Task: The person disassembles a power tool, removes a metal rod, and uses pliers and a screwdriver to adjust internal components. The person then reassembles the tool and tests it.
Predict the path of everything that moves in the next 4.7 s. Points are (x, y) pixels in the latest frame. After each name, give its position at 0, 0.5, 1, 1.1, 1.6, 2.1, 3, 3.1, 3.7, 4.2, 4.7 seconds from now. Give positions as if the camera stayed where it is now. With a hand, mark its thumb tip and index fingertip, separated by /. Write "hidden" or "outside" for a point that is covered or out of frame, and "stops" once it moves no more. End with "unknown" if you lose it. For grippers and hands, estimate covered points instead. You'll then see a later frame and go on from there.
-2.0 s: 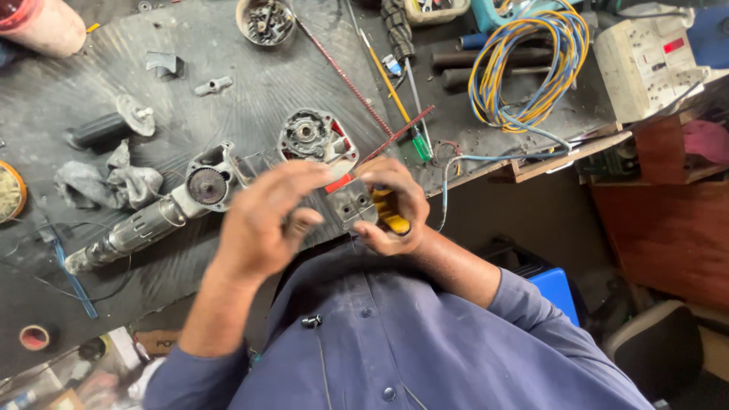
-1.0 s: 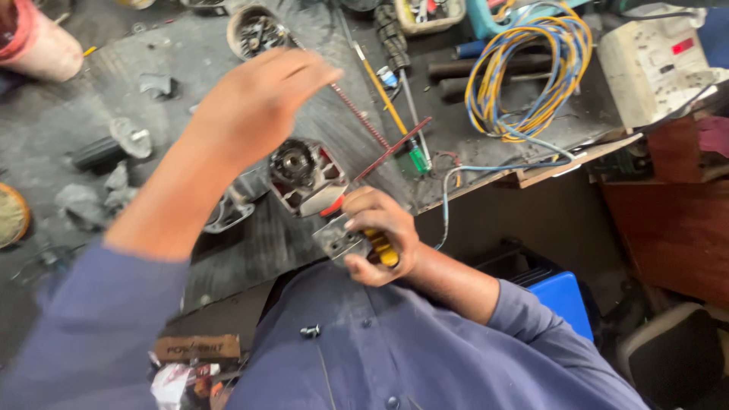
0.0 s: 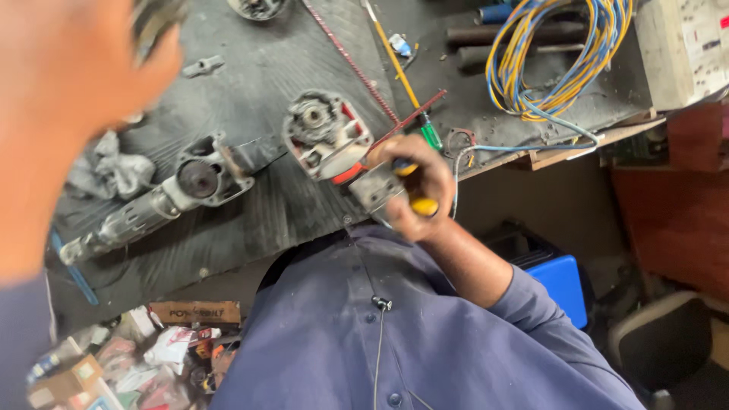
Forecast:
red power tool motor housing with grey handle: (345, 165) (340, 149) (337, 159) (334, 160) (329, 180) (334, 183) (335, 182) (336, 180) (340, 164) stops
long screwdriver with dark handle: (154, 23) (256, 259) (260, 257) (257, 258) (268, 252) (280, 263) (280, 269) (274, 266) (277, 264) stops
yellow-handled long-nose pliers: (412, 189) (419, 141) (410, 155) (407, 159) (396, 210) (399, 219) (400, 217) (405, 214) (416, 175) (419, 172) (419, 167)
left hand: (167, 46)/(153, 17) (249, 289)/(247, 261) (253, 284)/(252, 259) (249, 282)/(248, 258) (251, 276)/(236, 267) (274, 301)/(269, 297) (272, 310)/(257, 281) (259, 293)/(244, 269) (265, 296)/(245, 274) (266, 300)/(251, 278) (271, 292)/(255, 276)
right hand: (387, 202)/(390, 146) (415, 148)/(409, 101) (401, 167)/(397, 119) (400, 172)/(396, 124) (376, 215)/(374, 183) (382, 225)/(379, 195) (381, 227)/(377, 195) (386, 225)/(381, 190) (408, 186)/(405, 149) (413, 184)/(410, 144) (416, 180)/(411, 139)

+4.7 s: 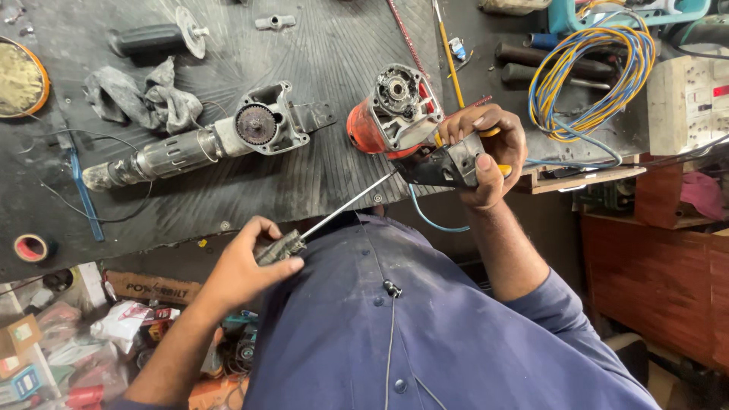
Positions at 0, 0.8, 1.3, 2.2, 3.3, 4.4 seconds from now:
red power tool motor housing with grey handle: (412, 136) (412, 138) (411, 139) (404, 137) stops
yellow-handled long-nose pliers: (484, 150) (483, 152) (481, 154) (474, 157) (470, 147) (469, 155)
left hand: (296, 255)/(279, 238) (293, 249)/(280, 236) (292, 253)/(277, 234) (291, 247)/(278, 241) (290, 224)/(289, 234) (285, 240)/(283, 250)
right hand: (482, 160)/(480, 125) (477, 162)/(476, 126) (476, 163)/(476, 128) (467, 163)/(463, 133) (463, 160)/(465, 119) (461, 163)/(456, 130)

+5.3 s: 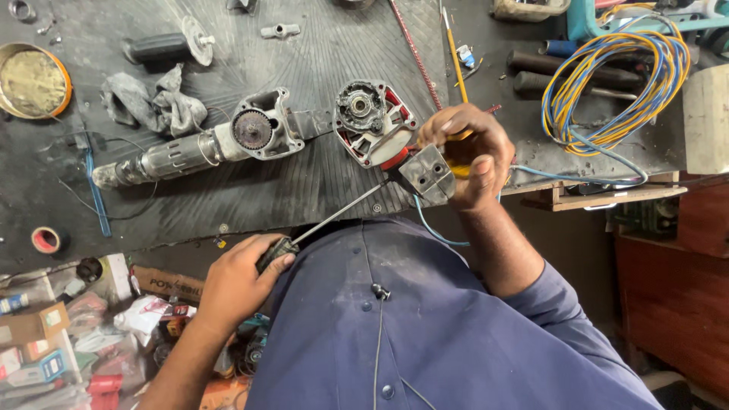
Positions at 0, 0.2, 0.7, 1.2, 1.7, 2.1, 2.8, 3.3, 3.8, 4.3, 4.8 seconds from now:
red power tool motor housing with grey handle: (391, 146) (393, 146) (401, 141) (401, 141) (401, 141) (401, 141) (403, 142) (376, 161) (381, 149) (370, 161) (392, 157)
long screwdriver with dark handle: (308, 233) (310, 246) (310, 238) (314, 238) (315, 232) (317, 233) (284, 242) (306, 171) (316, 177) stops
yellow-handled long-nose pliers: (456, 154) (459, 144) (492, 137) (515, 22) (557, 39) (472, 73) stops
left hand: (291, 260)/(279, 240) (296, 259)/(298, 260) (293, 258)/(290, 248) (304, 266)/(291, 249) (301, 259)/(283, 238) (305, 258)/(287, 235) (270, 264)/(266, 255) (323, 205)/(302, 181) (415, 232)/(416, 220) (395, 250)/(389, 244) (398, 244)/(399, 235)
right hand: (487, 167)/(448, 130) (483, 164)/(458, 121) (557, 146)/(543, 101) outside (609, 3)/outside (453, 106)/(442, 88) (404, 186)/(420, 162) (406, 210)/(411, 164) (493, 38)/(490, 38) (435, 14)/(437, 2) outside

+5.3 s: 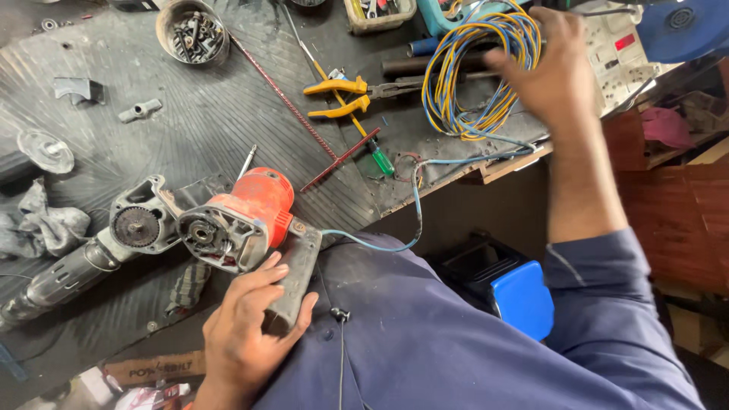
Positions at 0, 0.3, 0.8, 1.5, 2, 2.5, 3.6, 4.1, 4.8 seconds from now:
red power tool motor housing with grey handle: (260, 233) (264, 229) (255, 226) (253, 220) (242, 230) (264, 211) (261, 206) (271, 204) (262, 203)
coil of yellow and blue wire: (481, 74) (481, 74) (500, 73) hidden hidden hidden hidden hidden hidden
red-tipped mallet with metal shaft: (467, 76) (467, 76) (467, 76) (467, 76) (467, 76) (467, 78) (515, 138) (488, 162) (364, 199)
left hand: (315, 296)/(277, 287) (320, 288)/(284, 280) (309, 278)/(271, 263) (303, 272)/(263, 262) (289, 292)/(250, 279) (318, 261)/(295, 241) (317, 264)/(242, 226) (327, 259)/(295, 218) (314, 262)/(293, 224)
right hand: (504, 61)/(546, 14) (486, 80)/(571, 40) (534, 59)/(563, 34) outside (419, 104)/(434, 77) (406, 116)/(422, 83) (501, 173)/(499, 167) (488, 210)/(476, 176) (394, 238)/(378, 211)

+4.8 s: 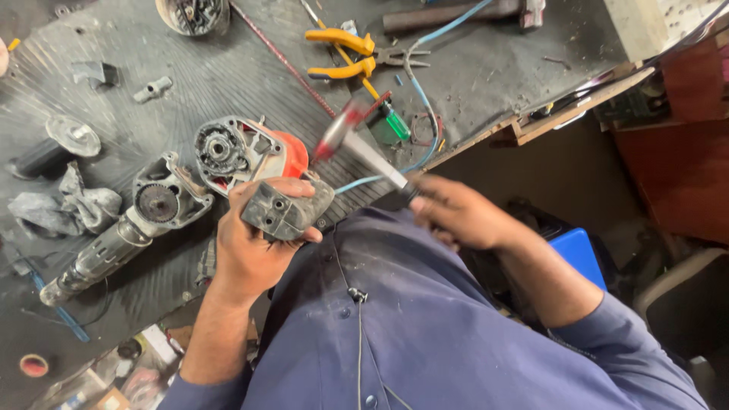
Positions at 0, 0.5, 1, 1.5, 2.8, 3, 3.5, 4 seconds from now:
red power tool motor housing with grey handle: (267, 171) (262, 173) (258, 168) (253, 174) (248, 122) (251, 122) (259, 142) (277, 151)
red-tipped mallet with metal shaft: (382, 165) (379, 180) (373, 189) (378, 85) hidden hidden (309, 78) (309, 78)
left hand: (326, 231)/(301, 192) (319, 232)/(298, 198) (316, 228)/(296, 196) (310, 227)/(274, 181) (323, 189)/(314, 174) (324, 199)/(318, 193) (295, 181)/(313, 191) (308, 185)/(316, 180)
right hand: (415, 205)/(398, 177) (414, 216)/(396, 192) (407, 226)/(390, 202) (409, 155)/(405, 101) (290, 103)/(281, 80) (296, 107)/(288, 86) (300, 178)/(293, 126) (286, 157)/(309, 154)

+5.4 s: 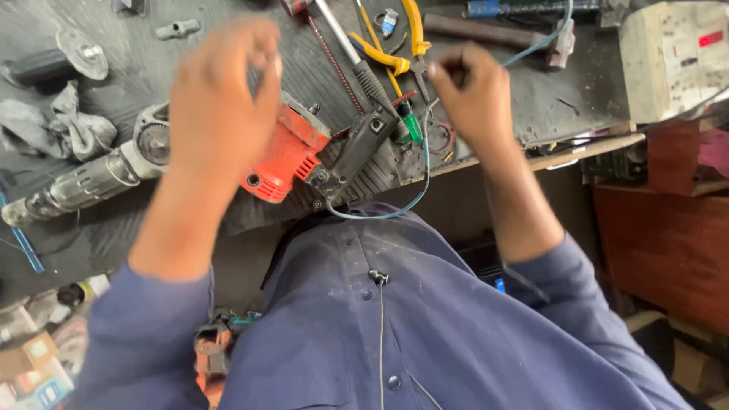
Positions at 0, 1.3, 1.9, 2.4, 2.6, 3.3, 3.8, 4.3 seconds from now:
yellow-handled long-nose pliers: (408, 57) (446, 54) (368, 195) (356, 190) (354, 191) (355, 189) stops
left hand: (274, 92)/(265, 74) (298, 174)/(264, 99) (356, 233)/(367, 227) (361, 217)/(371, 218) (350, 226)/(343, 232) (337, 243)/(332, 233) (334, 199)/(340, 187) (336, 187)/(345, 195)
right hand: (425, 76)/(432, 68) (571, 26)/(655, 9) (411, 187)/(426, 188) (354, 244)/(371, 218) (348, 244)/(359, 204) (360, 237)/(365, 202) (360, 233)/(373, 185) (364, 232)/(378, 178)

